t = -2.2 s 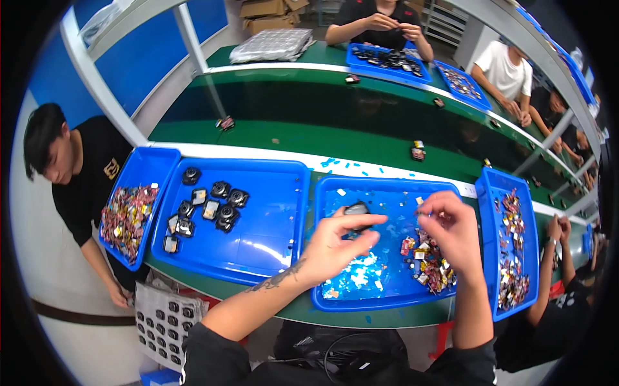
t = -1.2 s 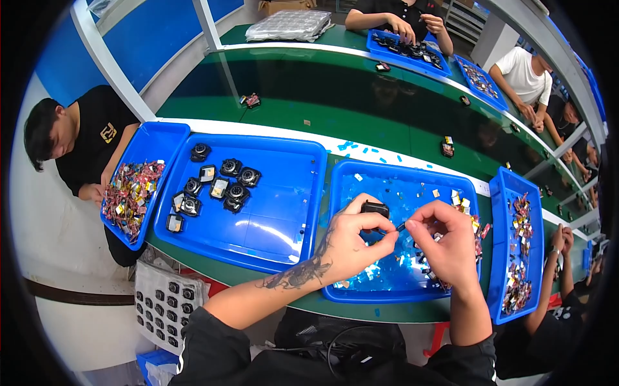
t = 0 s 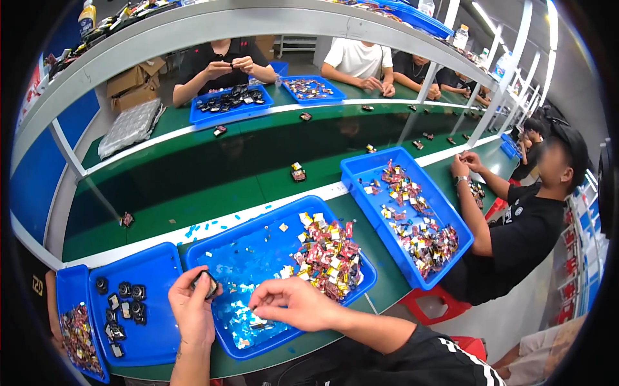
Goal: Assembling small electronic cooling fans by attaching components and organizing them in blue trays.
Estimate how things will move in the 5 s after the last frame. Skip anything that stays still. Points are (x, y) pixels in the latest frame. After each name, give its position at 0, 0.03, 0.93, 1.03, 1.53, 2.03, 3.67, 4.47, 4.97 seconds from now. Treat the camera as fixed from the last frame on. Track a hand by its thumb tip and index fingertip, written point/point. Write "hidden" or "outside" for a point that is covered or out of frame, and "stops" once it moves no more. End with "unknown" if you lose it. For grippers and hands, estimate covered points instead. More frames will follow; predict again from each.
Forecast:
black plastic housing: (206, 285) (207, 284) (191, 298) (196, 296) (201, 293) (210, 290) (229, 297) (214, 290) (196, 297)
red circuit board with wired battery: (257, 318) (256, 319) (201, 314) (201, 314) (210, 313) (217, 313) (236, 308) (216, 302) (196, 306)
left hand: (208, 278)/(201, 263) (209, 279)/(203, 265) (240, 282)/(242, 266) (245, 286)/(247, 268) (248, 289)/(245, 269) (252, 294)/(249, 273) (258, 304)/(259, 293) (256, 298)/(254, 272) (249, 291)/(232, 262)
right hand: (254, 310)/(252, 306) (253, 314)/(251, 310) (257, 291)/(252, 281) (259, 284)/(254, 277) (259, 286)/(253, 277) (258, 286)/(256, 280) (273, 293)/(274, 289) (262, 285)/(270, 273) (261, 285)/(259, 261)

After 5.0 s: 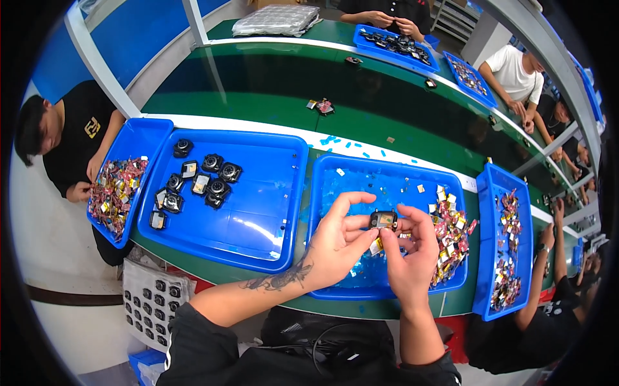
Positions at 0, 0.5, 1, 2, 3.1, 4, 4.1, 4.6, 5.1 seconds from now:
black plastic housing: (384, 220) (411, 135) (472, 152) stops
black plastic housing: (230, 172) (230, 172) (264, 177) (358, 192) (329, 165) (368, 211) (370, 211) (351, 189) (354, 190)
red circuit board with wired battery: (381, 232) (409, 133) (473, 149) stops
red circuit board with wired battery: hidden hidden hidden (456, 212) (389, 196) (385, 233) (385, 233) (369, 207) (376, 212)
left hand: (373, 233)/(374, 195) (285, 188)/(283, 168) (239, 167)/(245, 151) (369, 218)/(385, 203) (348, 180)/(356, 171) (377, 242)/(377, 233) (376, 243)/(379, 235) (367, 204)/(372, 204) (368, 202)/(375, 201)
right hand: (383, 232)/(398, 208) (417, 135)/(423, 124) (445, 137)/(451, 137) (455, 213)/(459, 202) (399, 200)/(398, 191) (391, 235)/(396, 230) (391, 233)/(396, 228) (389, 242)/(391, 231) (371, 222)/(381, 208)

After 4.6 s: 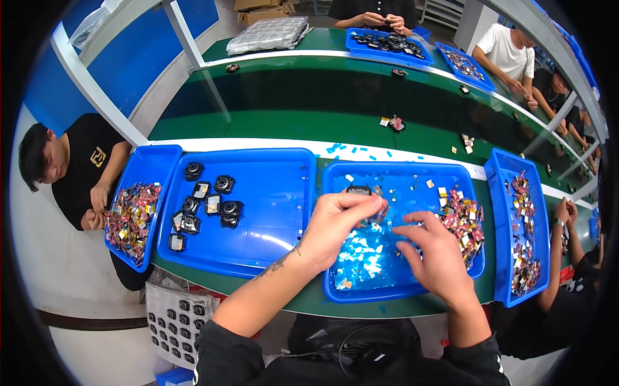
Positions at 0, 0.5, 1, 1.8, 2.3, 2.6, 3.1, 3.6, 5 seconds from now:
black plastic housing: (359, 193) (363, 194) (380, 209) (379, 210) (408, 208) (406, 210) (407, 211) (402, 203) (406, 220)
red circuit board with wired battery: (379, 208) (388, 212) (402, 239) hidden hidden (404, 232) (406, 240) (410, 225) (411, 225)
left hand: (377, 205)/(382, 205) (377, 203)/(384, 202) (391, 233)/(394, 230) (366, 222)/(374, 195) (383, 230)/(388, 200) (389, 225)/(397, 199) (389, 230)/(399, 204) (383, 217)/(389, 187) (393, 233)/(399, 206)
right hand: (403, 239)/(403, 229) (382, 222)/(391, 208) (399, 222)/(392, 207) (408, 238)/(406, 224) (392, 228)/(392, 216) (407, 225)/(407, 216) (404, 224)/(408, 220) (417, 226)/(425, 208) (406, 232)/(425, 210)

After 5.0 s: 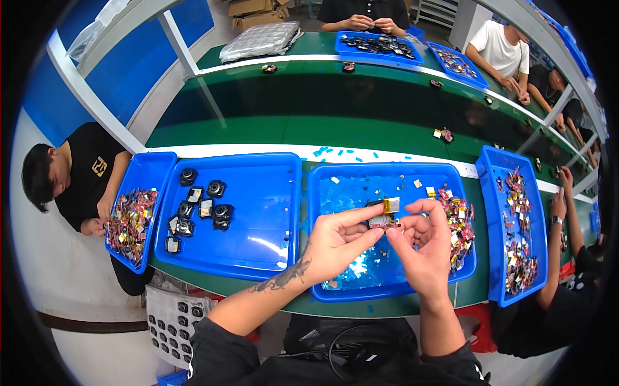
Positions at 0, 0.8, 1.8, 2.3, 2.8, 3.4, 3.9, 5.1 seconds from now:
black plastic housing: (381, 219) (383, 219) (411, 136) stops
black plastic housing: (222, 211) (222, 211) (222, 211) (249, 205) (338, 184) (356, 207) (361, 233) (353, 200)
red circuit board with wired battery: (387, 224) (386, 219) (450, 142) stops
red circuit board with wired battery: hidden hidden hidden hidden (427, 213) (430, 263) (396, 244) (388, 249)
left hand: (376, 233)/(382, 206) (380, 231)/(370, 187) (226, 217)/(218, 197) (242, 204)/(242, 192) (338, 185)/(333, 173) (347, 204)/(341, 184) (386, 251)/(386, 243) (356, 206)/(354, 182)
right hand: (389, 232)/(408, 209) (385, 232)/(401, 205) (403, 123)/(414, 114) (431, 210)/(429, 202) (430, 216)/(429, 210) (439, 240)/(444, 231) (394, 234)/(397, 230) (400, 249)/(400, 238)

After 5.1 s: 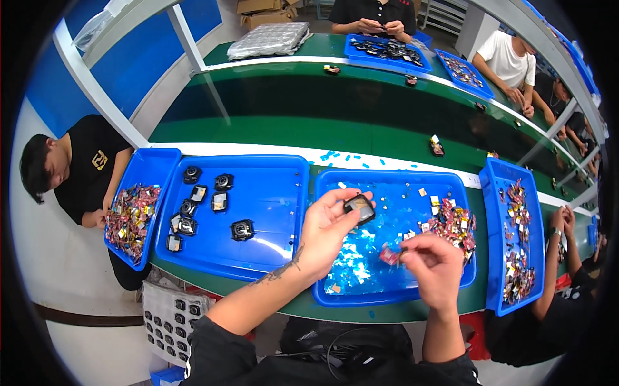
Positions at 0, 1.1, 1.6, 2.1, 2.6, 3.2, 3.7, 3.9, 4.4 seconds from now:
black plastic housing: (360, 208) (388, 222) (380, 212) (381, 231) (381, 241) (383, 227) (378, 232) (381, 222) (394, 145)
red circuit board with wired battery: (390, 256) (386, 248) (377, 235) (395, 245) (395, 250) (388, 240) (379, 241) (381, 233) (392, 144)
left hand: (359, 213)/(357, 189) (377, 242)/(388, 212) (370, 224)/(378, 196) (373, 249)/(388, 235) (378, 258)/(382, 252) (379, 250)/(391, 231) (377, 245)/(381, 213) (379, 234)/(377, 199) (244, 236)/(240, 214)
right hand: (401, 256)/(402, 245) (385, 235)/(392, 232) (389, 241)/(399, 225) (396, 251)/(400, 242) (402, 253)/(404, 247) (391, 246)/(408, 231) (383, 244)/(398, 220) (392, 229)/(399, 205) (393, 149)/(405, 136)

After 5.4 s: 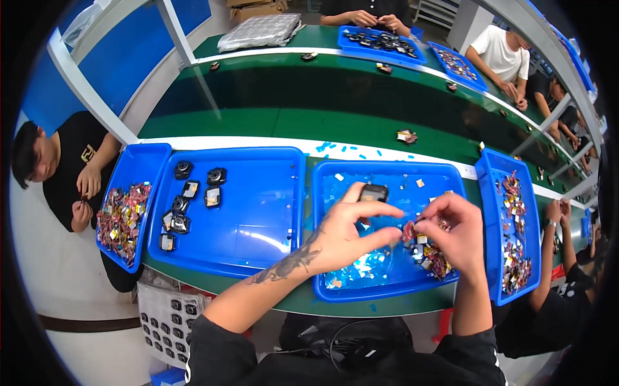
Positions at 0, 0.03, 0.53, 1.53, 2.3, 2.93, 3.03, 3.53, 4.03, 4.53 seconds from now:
black plastic housing: (373, 194) (377, 197) (376, 211) (372, 212) (389, 212) (399, 221) (399, 221) (398, 222) (401, 226) (395, 210)
red circuit board with wired battery: (409, 233) (405, 230) (401, 233) (408, 249) (386, 243) (398, 243) (398, 246) (396, 243) (394, 239) (392, 235)
left hand: (390, 235)/(397, 212) (392, 240)/(400, 217) (388, 245)/(391, 231) (369, 221)/(380, 201) (384, 230)/(381, 197) (388, 238)/(397, 208) (388, 240)/(397, 210) (389, 241)/(399, 212) (389, 241)/(398, 215) (379, 219)/(384, 185)
right hand: (417, 224)/(425, 216) (410, 230)/(419, 222) (405, 230)/(407, 223) (407, 225)/(400, 226) (396, 225)/(393, 222) (401, 234)/(405, 226) (402, 234)/(406, 228) (398, 233)/(401, 228) (400, 236)/(406, 233) (407, 244)/(416, 226)

